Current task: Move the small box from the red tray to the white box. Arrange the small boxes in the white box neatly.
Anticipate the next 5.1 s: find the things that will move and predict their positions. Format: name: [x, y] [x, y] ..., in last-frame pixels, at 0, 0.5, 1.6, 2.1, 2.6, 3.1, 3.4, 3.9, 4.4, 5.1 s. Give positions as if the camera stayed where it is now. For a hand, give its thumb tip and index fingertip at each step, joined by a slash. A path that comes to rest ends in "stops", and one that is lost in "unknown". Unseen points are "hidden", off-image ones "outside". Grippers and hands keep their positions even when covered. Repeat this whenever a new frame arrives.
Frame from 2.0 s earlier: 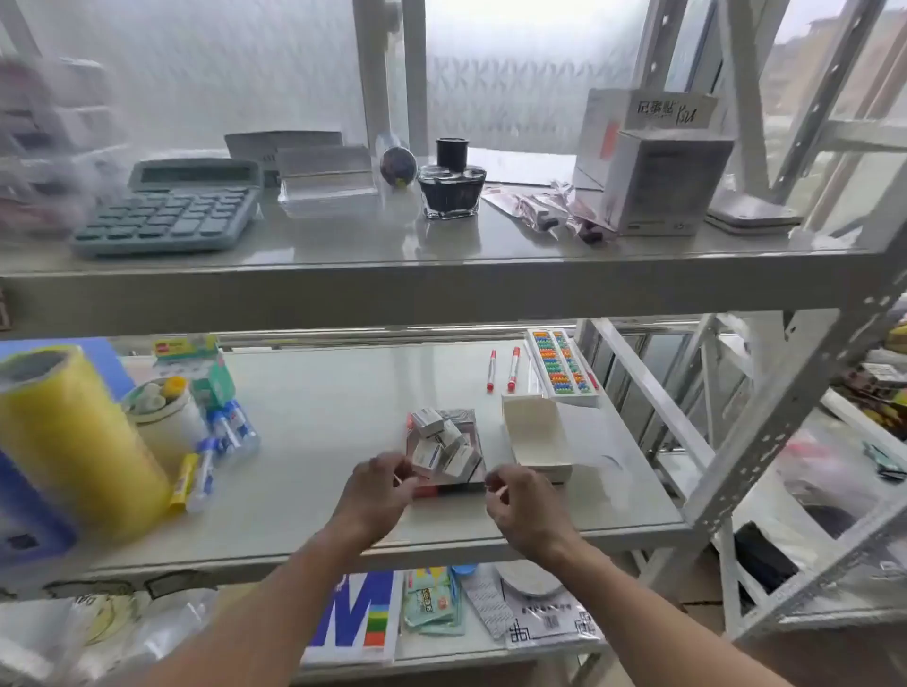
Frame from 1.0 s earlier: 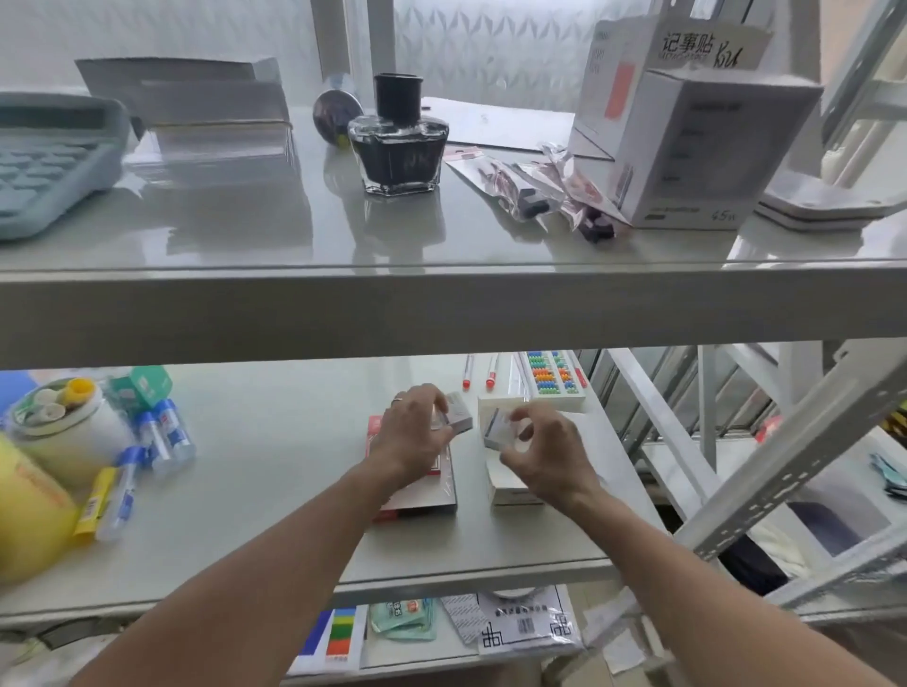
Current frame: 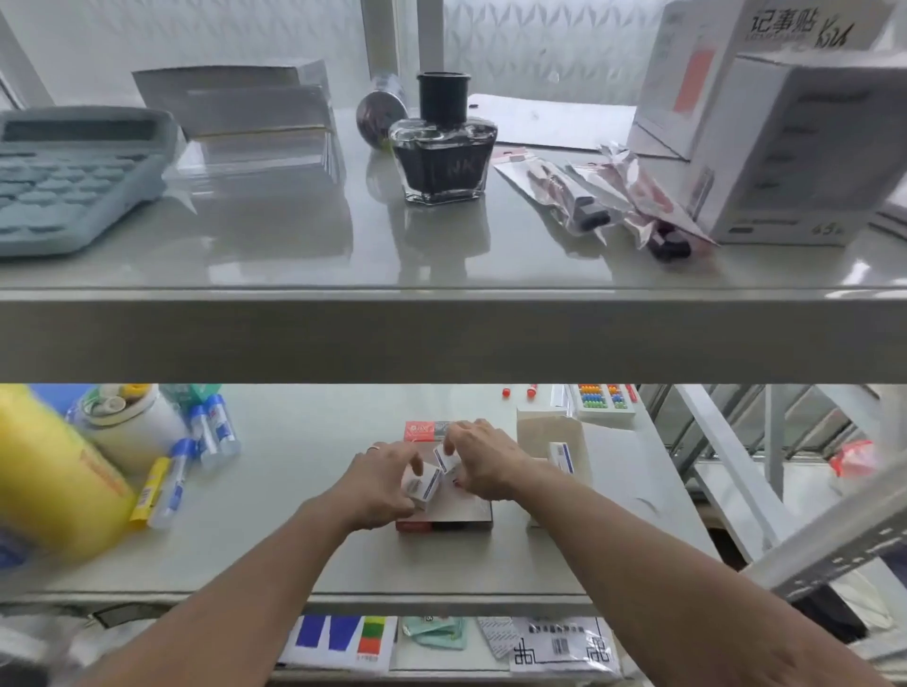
small white and blue box: [424, 484] [482, 461] hidden [539, 475] stops
small white and blue box: [448, 459] [536, 436] [573, 483] stops
small red staple box: hidden hidden [464, 470] [459, 476] [450, 483] stops
left hand: [416, 502]/[421, 472] [492, 487]/[473, 457] [419, 488]/[426, 455] [423, 494]/[432, 438] [433, 498]/[433, 438] [435, 496]/[434, 436] [435, 499]/[435, 436] [455, 423]/[443, 396] [530, 439]/[541, 441] [527, 465]/[527, 478]
right hand: [464, 465]/[448, 450] [548, 455]/[546, 436] [480, 475]/[471, 455] [477, 477]/[462, 456] [458, 495]/[454, 460] [461, 495]/[455, 461] [458, 497]/[453, 457] [572, 448]/[567, 425] [570, 443]/[569, 447] [564, 441]/[570, 444]

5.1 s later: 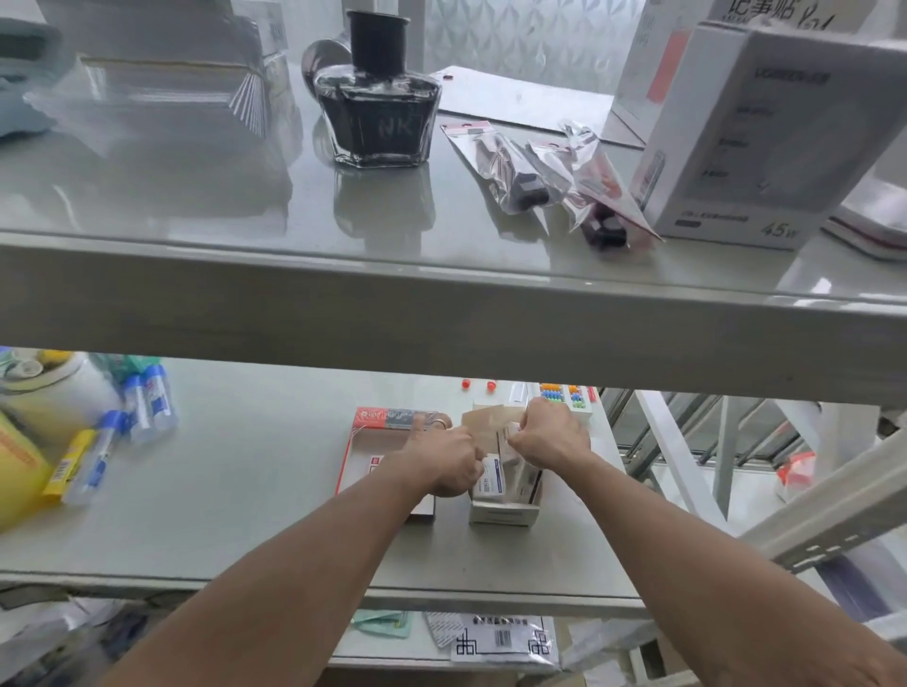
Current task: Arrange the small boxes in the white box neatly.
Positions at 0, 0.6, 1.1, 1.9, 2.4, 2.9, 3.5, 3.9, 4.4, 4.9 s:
small white and blue box: [509, 445] hidden hidden hidden [494, 427] [498, 429] [498, 429] [498, 429] [494, 453] [486, 458]
small white and blue box: [489, 476] [486, 492] [486, 489] [484, 480] [480, 475] [481, 472] [479, 470] [478, 479] [477, 483] [474, 489]
small white and blue box: [523, 482] [518, 490] [519, 490] [511, 483] [509, 476] [511, 459] [508, 472] [507, 480] [507, 488] [507, 488]
left hand: [477, 459]/[477, 473] [468, 461]/[480, 476] [470, 462]/[476, 450] [464, 455]/[473, 438] [478, 455]/[482, 451] [472, 475]/[478, 471] [468, 471]/[476, 471] [468, 471]/[474, 473] [471, 475]/[475, 468] [469, 482]/[474, 469]
right hand: [518, 437]/[524, 440] [484, 465]/[483, 460] [496, 460]/[486, 460] [506, 452]/[494, 458] [504, 448]/[506, 439] [509, 461]/[524, 448] [509, 478]/[525, 469] [525, 489]/[516, 473] [491, 480]/[478, 446] [485, 489]/[485, 456]

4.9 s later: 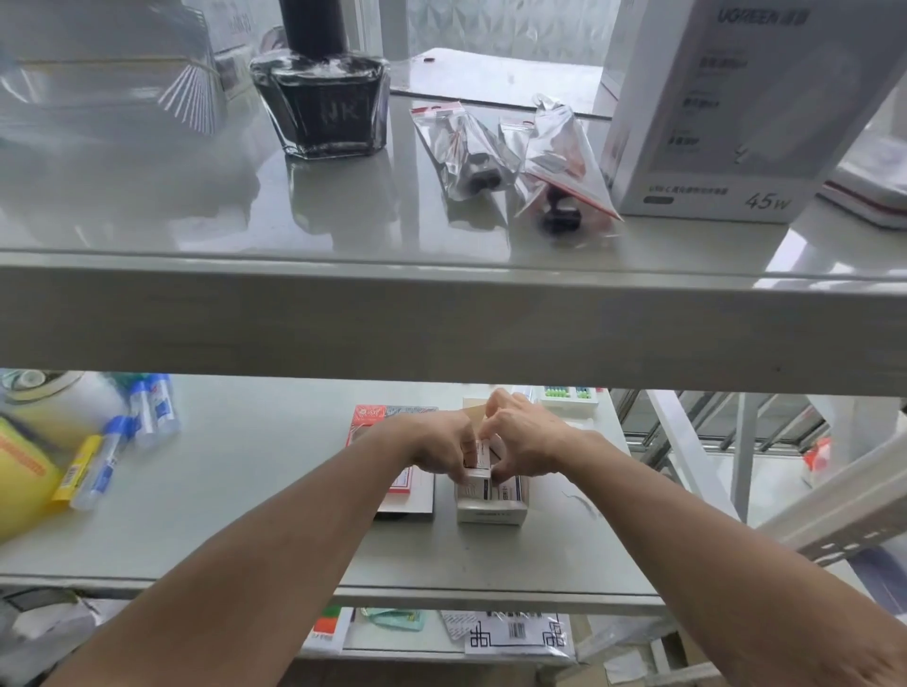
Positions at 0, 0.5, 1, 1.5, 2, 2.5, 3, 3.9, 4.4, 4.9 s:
small white and blue box: [485, 455] [481, 451] [499, 439] [504, 433] [503, 444] stops
left hand: [467, 479]/[472, 466] [466, 488]/[468, 470] [465, 469]/[467, 469] [463, 452]/[477, 449] [471, 454]/[481, 431] [477, 503]/[486, 440] [479, 499]/[484, 458] [475, 499]/[486, 456] [480, 496]/[488, 451] [400, 453]/[406, 449]
right hand: [484, 486]/[485, 452] [472, 472]/[483, 453] [492, 442]/[484, 423] [510, 452]/[507, 418] [505, 459]/[509, 439] [499, 501]/[509, 451] [502, 500]/[504, 450] [501, 496]/[498, 440] [501, 497]/[498, 436] [504, 503]/[505, 469]

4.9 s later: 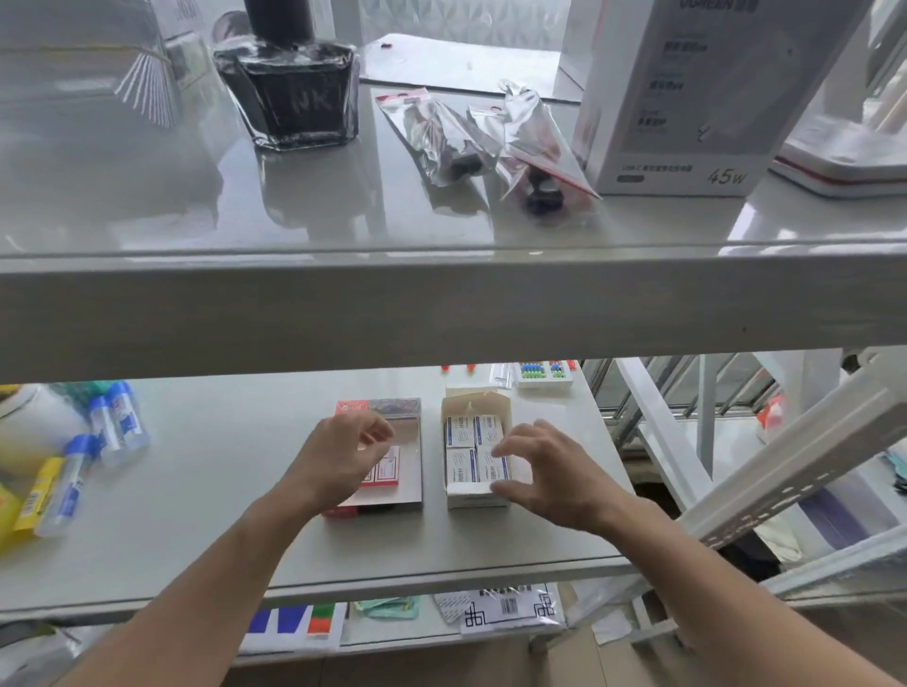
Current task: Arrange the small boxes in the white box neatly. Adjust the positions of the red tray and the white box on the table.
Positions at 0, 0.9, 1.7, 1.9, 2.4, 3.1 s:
left hand: [387, 445]/[392, 440] [337, 507]/[338, 479] [332, 517]/[321, 520] [334, 519]/[322, 520] [333, 521]/[321, 519] [332, 526]/[322, 508]
right hand: [492, 483]/[491, 451] [563, 524]/[553, 510] [504, 490]/[501, 492] [506, 490]/[504, 494] [507, 494]/[505, 497] [505, 506]/[501, 492]

